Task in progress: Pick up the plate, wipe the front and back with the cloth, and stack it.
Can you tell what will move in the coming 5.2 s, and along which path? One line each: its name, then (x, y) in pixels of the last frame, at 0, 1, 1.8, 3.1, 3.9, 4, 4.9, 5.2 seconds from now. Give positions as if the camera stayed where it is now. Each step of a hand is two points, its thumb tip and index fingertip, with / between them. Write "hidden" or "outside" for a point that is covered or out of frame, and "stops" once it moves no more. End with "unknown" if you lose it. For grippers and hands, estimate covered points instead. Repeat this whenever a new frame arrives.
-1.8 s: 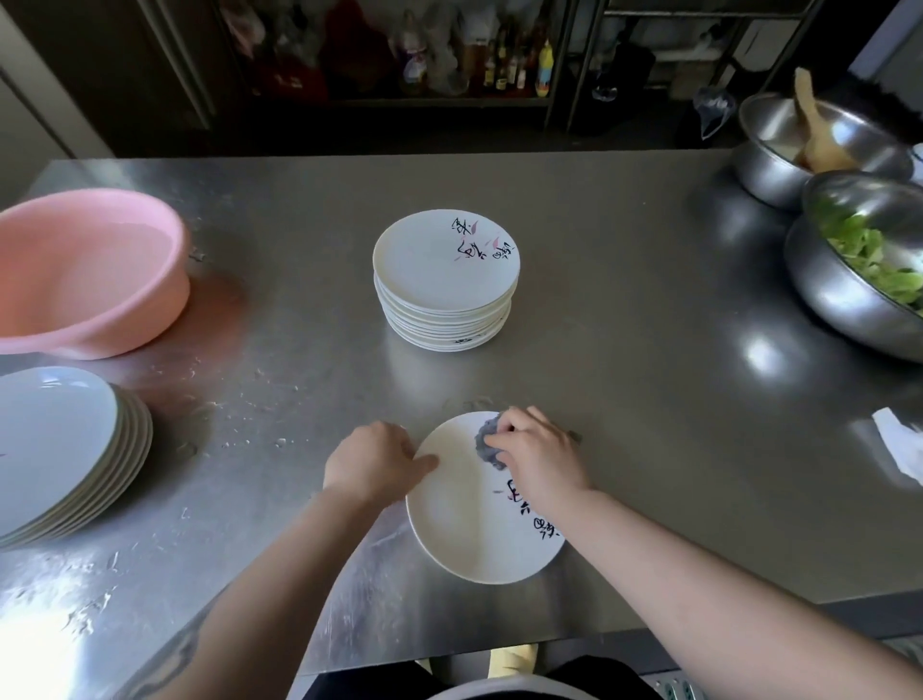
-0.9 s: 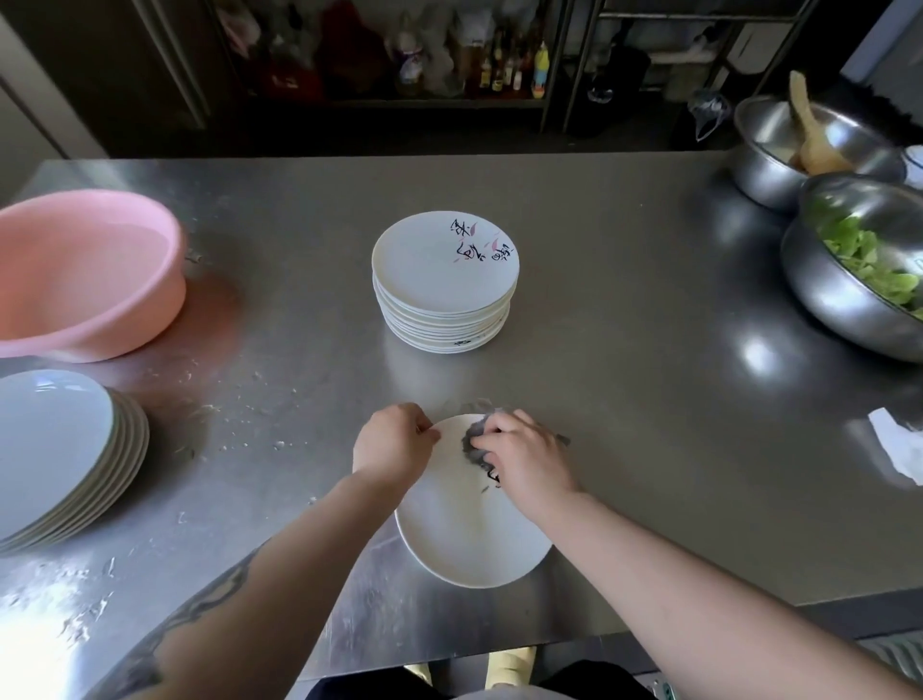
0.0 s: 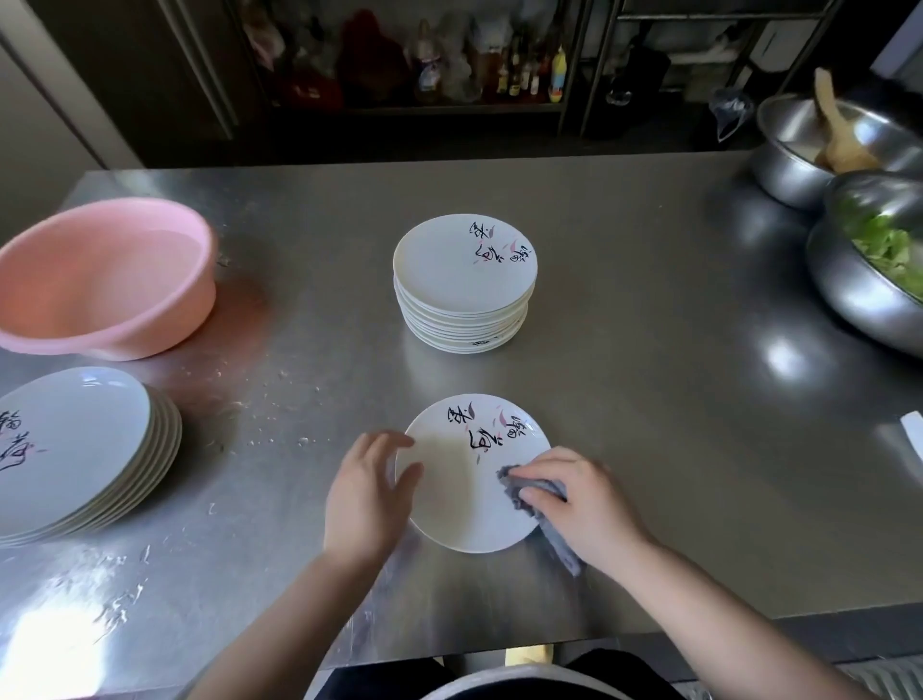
white plate with calligraphy: (473, 473) (483, 419) (503, 394) (515, 368) (447, 309) (456, 313) (482, 317) (463, 307)
gray cloth: (535, 502) (576, 451) (481, 365) (545, 279) (513, 348) (477, 369) (457, 377) (569, 345)
left hand: (415, 465)/(412, 448) (446, 437)/(443, 445) (409, 367)/(442, 366) (427, 326)/(437, 345) (349, 321)/(374, 320) (352, 322)/(390, 320) (373, 335)/(424, 332) (358, 313)/(385, 314)
right hand: (527, 489)/(506, 475) (564, 425)/(552, 404) (473, 384)/(454, 350) (524, 261)/(495, 230) (517, 370)/(497, 333) (486, 396)/(456, 367) (477, 387)/(442, 380) (569, 330)/(551, 307)

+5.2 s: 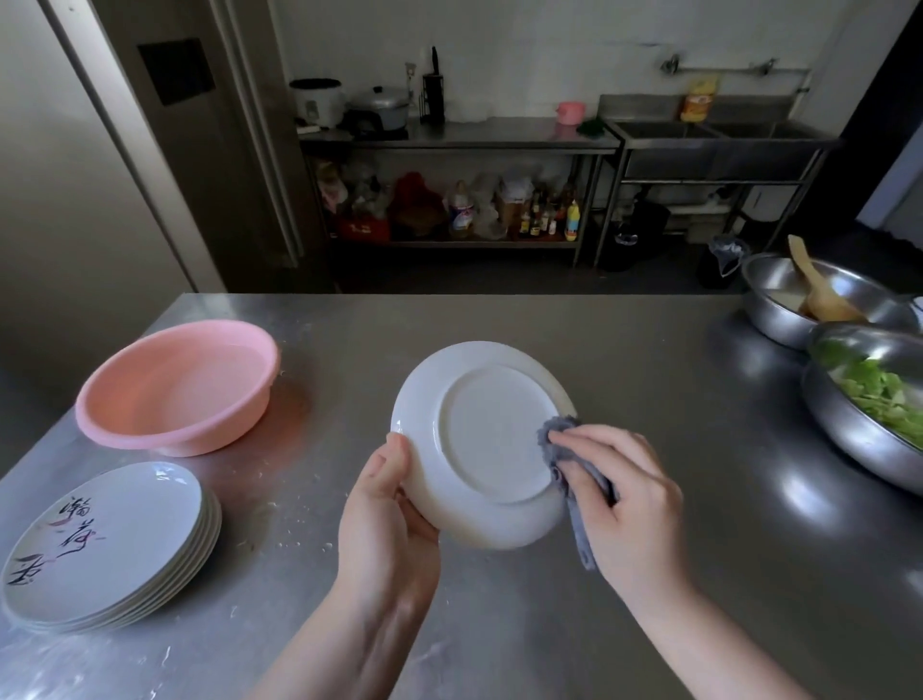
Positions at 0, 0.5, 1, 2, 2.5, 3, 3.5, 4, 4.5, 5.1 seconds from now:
white plate with calligraphy: (486, 445) (507, 469) (495, 467) (489, 362) (484, 377) (485, 387) stops
gray cloth: (573, 472) (496, 455) (582, 435) (611, 501) (634, 522) (621, 528) (552, 559) (360, 593) (168, 585) (166, 571)
left hand: (401, 435)/(424, 438) (447, 441)/(469, 457) (403, 443)/(431, 445) (462, 361)/(467, 370) (498, 405)/(497, 408) (508, 427)/(510, 411) (414, 520)/(423, 505) (117, 665)/(124, 640) (13, 574)/(15, 561) outside
right hand: (572, 459)/(557, 438) (497, 441)/(476, 416) (576, 413)/(557, 395) (599, 474)/(595, 455) (617, 498)/(619, 470) (604, 505)/(602, 476) (531, 558)/(521, 535) (349, 603)/(330, 580) (160, 591)/(131, 570) (166, 570)/(130, 551)

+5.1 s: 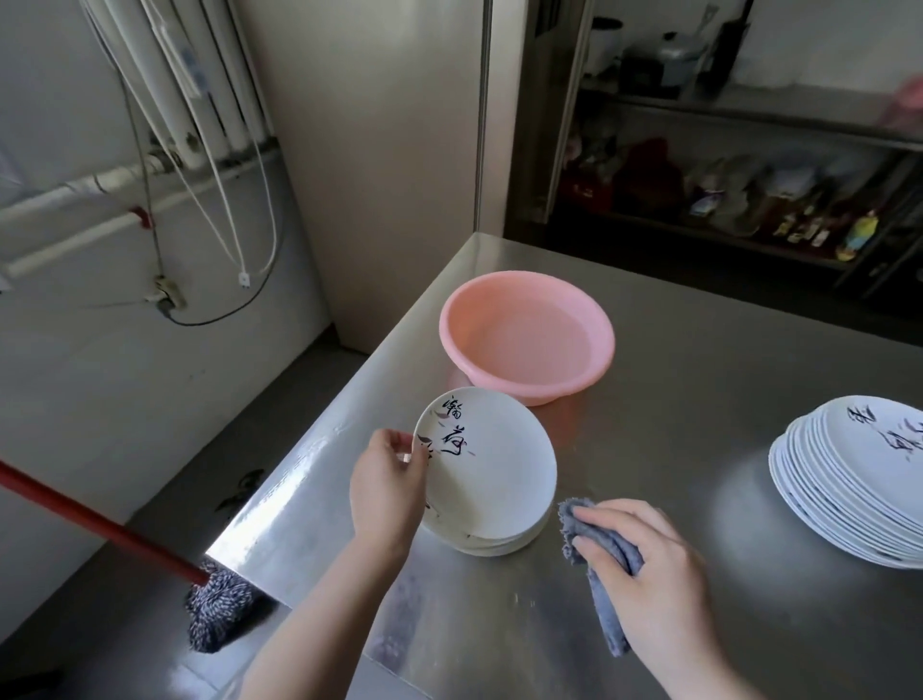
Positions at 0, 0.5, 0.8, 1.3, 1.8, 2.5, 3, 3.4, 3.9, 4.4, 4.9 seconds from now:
white plate with calligraphy: (485, 463) (558, 468) (757, 625) outside outside outside outside outside outside outside outside
gray cloth: (598, 554) (712, 579) outside outside outside outside (870, 654) (840, 651) (879, 666) (863, 661) (874, 665)
left hand: (418, 439)/(413, 444) (492, 442)/(492, 419) (679, 578)/(688, 547) outside outside/(800, 661) (790, 663)/(784, 644) (785, 649)/(777, 634) (790, 691)/(771, 673) (830, 636)/(829, 626) (822, 640)/(811, 628) (832, 642)/(818, 636)
right hand: (583, 547)/(571, 520) (693, 565)/(690, 538) outside outside outside outside (875, 662)/(858, 646) (845, 670)/(829, 657) (878, 676)/(858, 651) (868, 672)/(847, 648) (877, 677)/(859, 657)

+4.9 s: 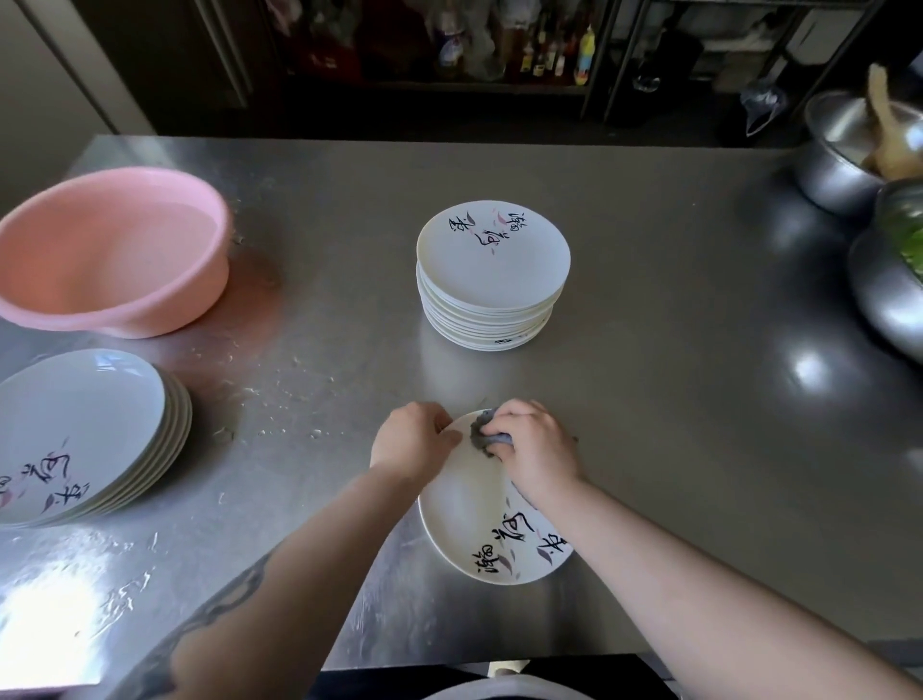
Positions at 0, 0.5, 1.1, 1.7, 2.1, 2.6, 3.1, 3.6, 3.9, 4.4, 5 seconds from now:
white plate with calligraphy: (498, 497) (507, 502) (503, 499) (510, 500) (519, 496) (517, 497) (494, 482) (496, 485) (496, 485) (497, 456) (530, 393)
gray cloth: (487, 434) (489, 437) (495, 433) (513, 430) (500, 434) (495, 439) (554, 490) (584, 504) (591, 512) (620, 482) (619, 389)
left hand: (457, 432)/(450, 432) (464, 430)/(455, 428) (445, 442)/(435, 453) (429, 477)/(425, 498) (458, 439)/(443, 455) (468, 443)/(444, 454) (434, 448)/(417, 467) (505, 558)/(498, 529) (501, 594)/(501, 545) (501, 508)/(500, 495) (431, 356)/(451, 378)
right hand: (489, 443)/(478, 433) (493, 444)/(482, 435) (502, 440)/(488, 432) (520, 439)/(505, 432) (504, 443)/(488, 435) (503, 445)/(489, 434) (565, 492)/(547, 481) (576, 495)/(564, 475) (583, 501)/(573, 479) (604, 468)/(601, 443) (597, 378)/(587, 343)

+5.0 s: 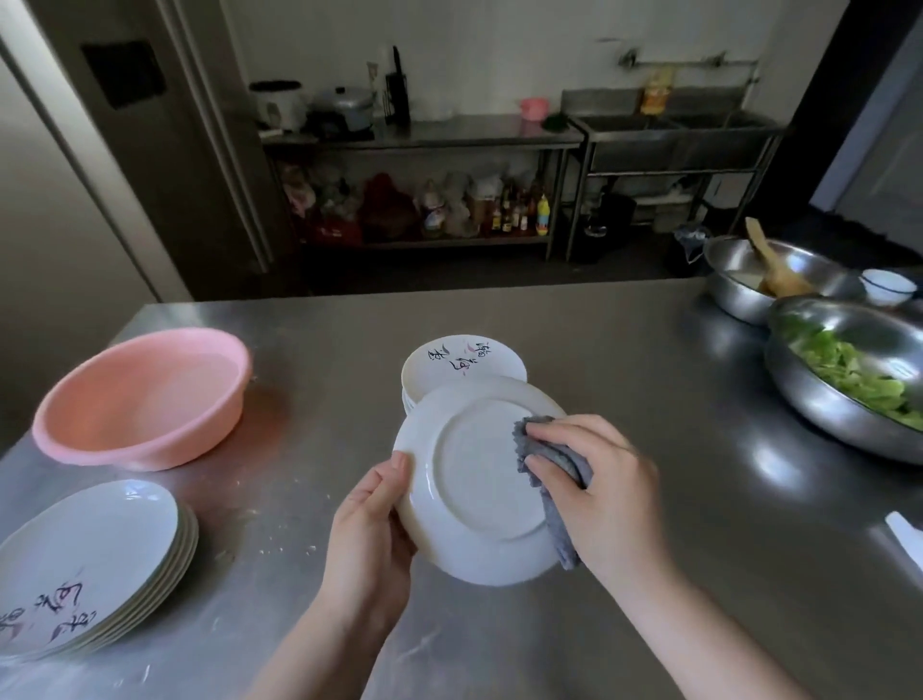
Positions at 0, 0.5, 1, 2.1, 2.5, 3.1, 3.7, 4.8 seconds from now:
white plate with calligraphy: (486, 481) (446, 397) (437, 414) (446, 423) (419, 383) (429, 381) (464, 416) (429, 355)
gray cloth: (551, 471) (529, 399) (410, 415) (433, 346) (516, 374) (430, 403) (424, 327) (569, 442)
left hand: (406, 455)/(423, 473) (356, 375)/(377, 393) (329, 376)/(370, 382) (381, 390)/(401, 395) (326, 379)/(341, 374) (347, 380)/(376, 379) (400, 368)/(405, 389) (396, 322)/(400, 338)
right hand: (535, 464)/(521, 435) (522, 405)/(504, 381) (422, 436)/(398, 419) (425, 340)/(402, 319) (502, 357)/(483, 335) (435, 415)/(406, 402) (424, 335)/(396, 320) (556, 423)/(544, 403)

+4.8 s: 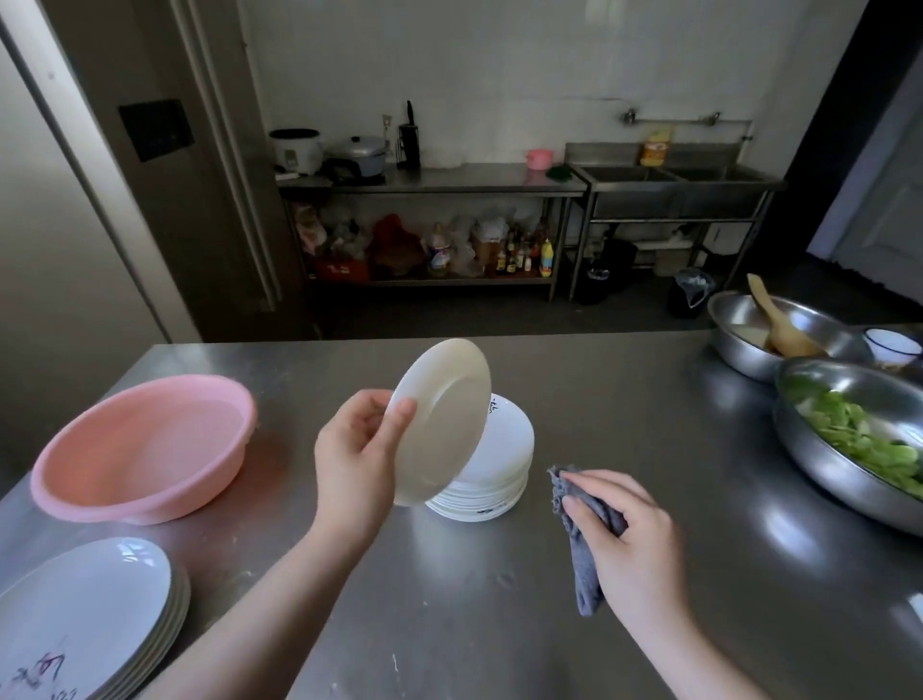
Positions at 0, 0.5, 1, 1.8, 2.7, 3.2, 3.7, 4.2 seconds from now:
white plate with calligraphy: (438, 421) (480, 427) (471, 435) stops
white plate with calligraphy: (62, 629) (62, 629) (62, 629) (62, 629) (62, 629) (57, 638) (42, 634) (35, 631)
gray cloth: (581, 524) (592, 527) (580, 537) (464, 600) outside (69, 694) (76, 681) (115, 663)
left hand: (409, 397)/(412, 414) (479, 446)/(471, 449) (487, 485)/(483, 466) (314, 626)/(315, 609) outside outside outside outside
right hand: (567, 502)/(556, 483) (580, 507)/(571, 485) (568, 520)/(557, 497) (444, 595)/(430, 578) (88, 683)/(38, 671) (75, 680)/(26, 664) (82, 665)/(29, 650) (126, 641)/(74, 632)

